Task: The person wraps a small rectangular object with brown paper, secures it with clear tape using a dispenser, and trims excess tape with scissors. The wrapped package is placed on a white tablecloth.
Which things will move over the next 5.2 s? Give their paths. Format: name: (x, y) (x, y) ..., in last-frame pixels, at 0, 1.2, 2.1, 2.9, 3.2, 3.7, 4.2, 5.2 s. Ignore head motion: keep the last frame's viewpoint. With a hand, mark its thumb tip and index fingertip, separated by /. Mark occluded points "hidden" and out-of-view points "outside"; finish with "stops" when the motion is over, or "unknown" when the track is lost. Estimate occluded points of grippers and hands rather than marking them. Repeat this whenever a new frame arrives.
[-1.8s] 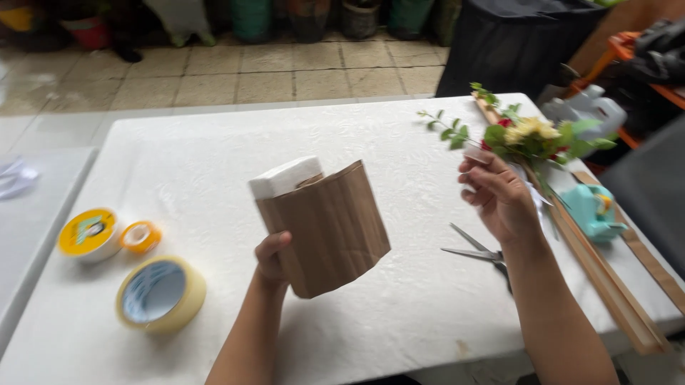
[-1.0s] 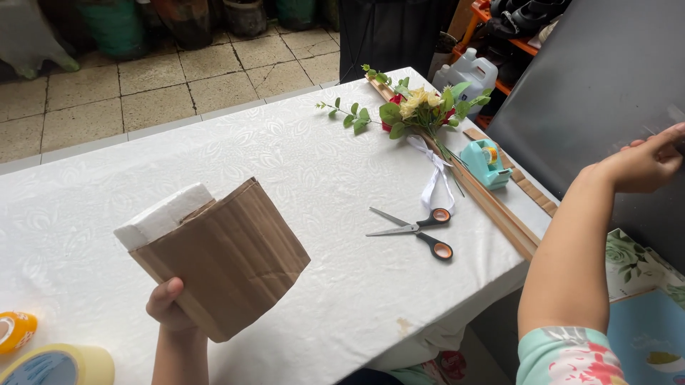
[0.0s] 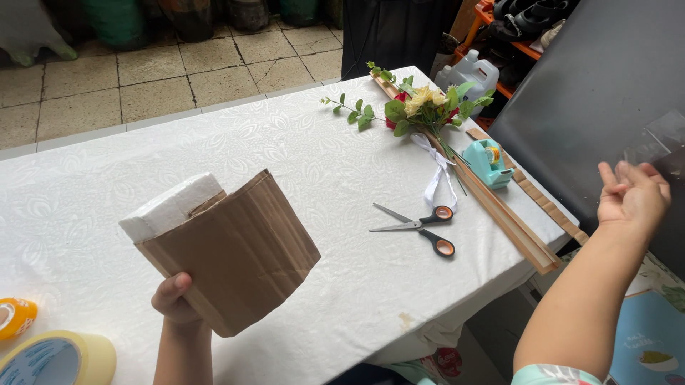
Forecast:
white foam block wrapped in brown cardboard: (225, 251) (258, 267) (267, 282) (284, 268) (294, 270) (303, 270) (293, 284) (281, 313)
strip of clear tape: (653, 144) (631, 154) stops
left hand: (182, 273)/(196, 226) (214, 287)/(234, 242) (268, 319)/(284, 250) (270, 272)/(237, 223) (275, 255)/(249, 239) (272, 254)/(260, 243) (284, 295)/(253, 270) (236, 295)/(231, 250)
right hand: (623, 167)/(647, 166) (374, 223)/(364, 200) (296, 255)/(295, 251) (318, 252)/(311, 246) (315, 222)/(314, 232) (319, 214)/(323, 238) (315, 242)/(328, 259) (300, 292)/(265, 249)

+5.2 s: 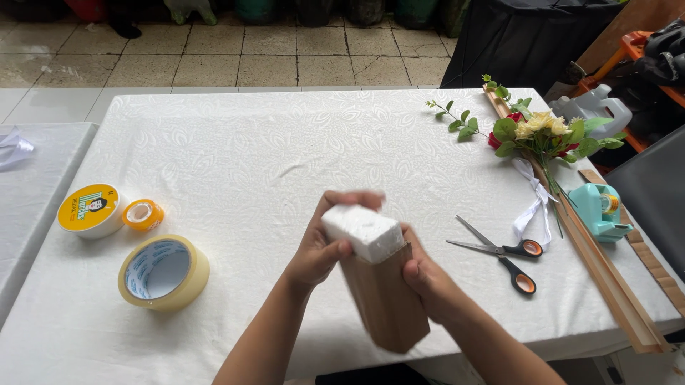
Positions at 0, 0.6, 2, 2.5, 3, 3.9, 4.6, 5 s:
white foam block wrapped in brown cardboard: (380, 278) (394, 225) (405, 210) stops
left hand: (349, 248)/(349, 209) (386, 270)/(390, 208) (388, 246)/(383, 224) stops
right hand: (411, 264)/(371, 219) (393, 262)/(409, 215) unknown

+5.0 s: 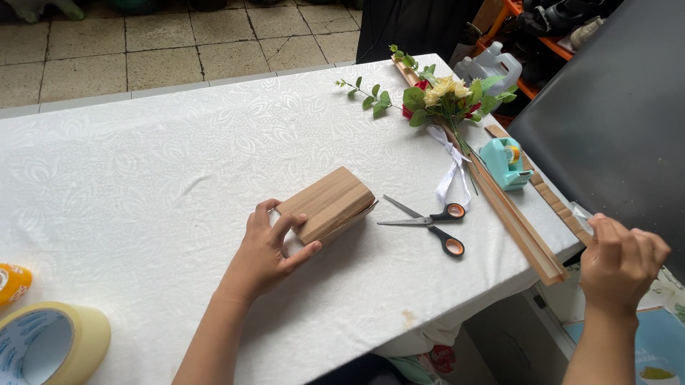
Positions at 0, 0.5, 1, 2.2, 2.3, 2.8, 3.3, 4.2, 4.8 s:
white foam block wrapped in brown cardboard: (325, 206) (321, 202) (314, 203) (314, 208) stops
strip of clear tape: (583, 217) (457, 221) (324, 237) (312, 221) (312, 222) (300, 201) (295, 195) (311, 206) (310, 207)
left hand: (316, 249)/(306, 223) (310, 241)/(304, 216) stops
right hand: (601, 215)/(596, 224) (477, 232)/(484, 187) (328, 232)/(309, 200) (319, 221)/(306, 174) (320, 222)/(304, 174) (312, 218)/(298, 172) (309, 216)/(296, 168) (301, 183)/(293, 156) (283, 170)/(283, 168)

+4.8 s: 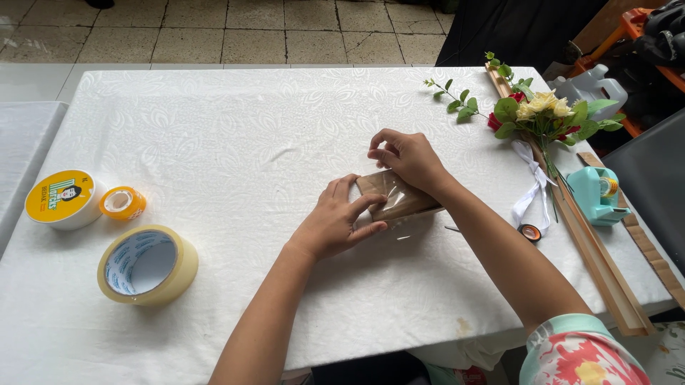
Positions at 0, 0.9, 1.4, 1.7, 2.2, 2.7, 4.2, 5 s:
right hand: (372, 154)/(372, 152) (379, 165)/(375, 139) (445, 200)/(446, 223) (421, 213)/(416, 228) (423, 218)/(418, 230) (414, 224)/(413, 233) (407, 221)/(403, 188) (407, 214)/(409, 186)

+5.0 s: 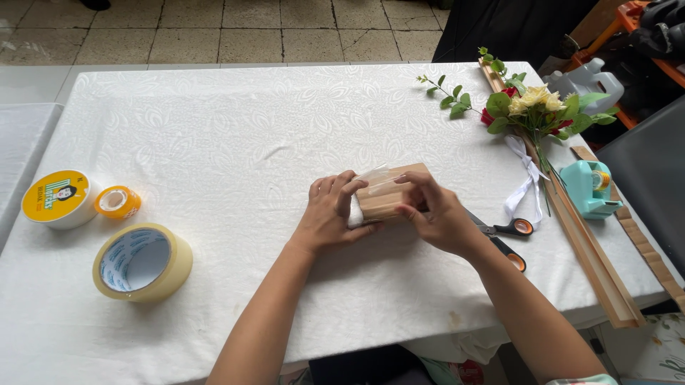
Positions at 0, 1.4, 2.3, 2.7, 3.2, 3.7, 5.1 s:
right hand: (397, 210)/(399, 182) (391, 221)/(400, 226) (417, 227)/(425, 230) (399, 195)/(403, 196) (400, 192)/(403, 197) (393, 214)/(405, 168) (386, 188)/(390, 169)

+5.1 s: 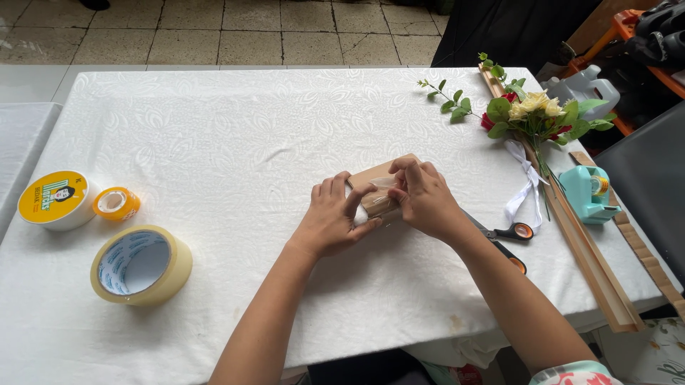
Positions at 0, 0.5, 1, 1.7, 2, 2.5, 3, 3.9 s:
white foam block wrapped in brown cardboard: (390, 192) (379, 217) (372, 215) (375, 218) (374, 222) stops
strip of clear tape: (382, 194) (374, 215) (370, 208) stops
left hand: (380, 221)/(372, 188) (349, 243)/(364, 194) (338, 244)/(355, 195) (341, 242)/(360, 194) (340, 220)/(355, 189) (362, 219)/(353, 181) (368, 204)/(350, 191) (368, 208)/(355, 197)
right hand: (389, 192)/(392, 172) (377, 218)/(386, 176) (365, 220)/(375, 168) (364, 202)/(369, 194) (365, 197)/(369, 191) (371, 193)/(375, 192) (374, 198)/(372, 193) (375, 195)/(374, 177)

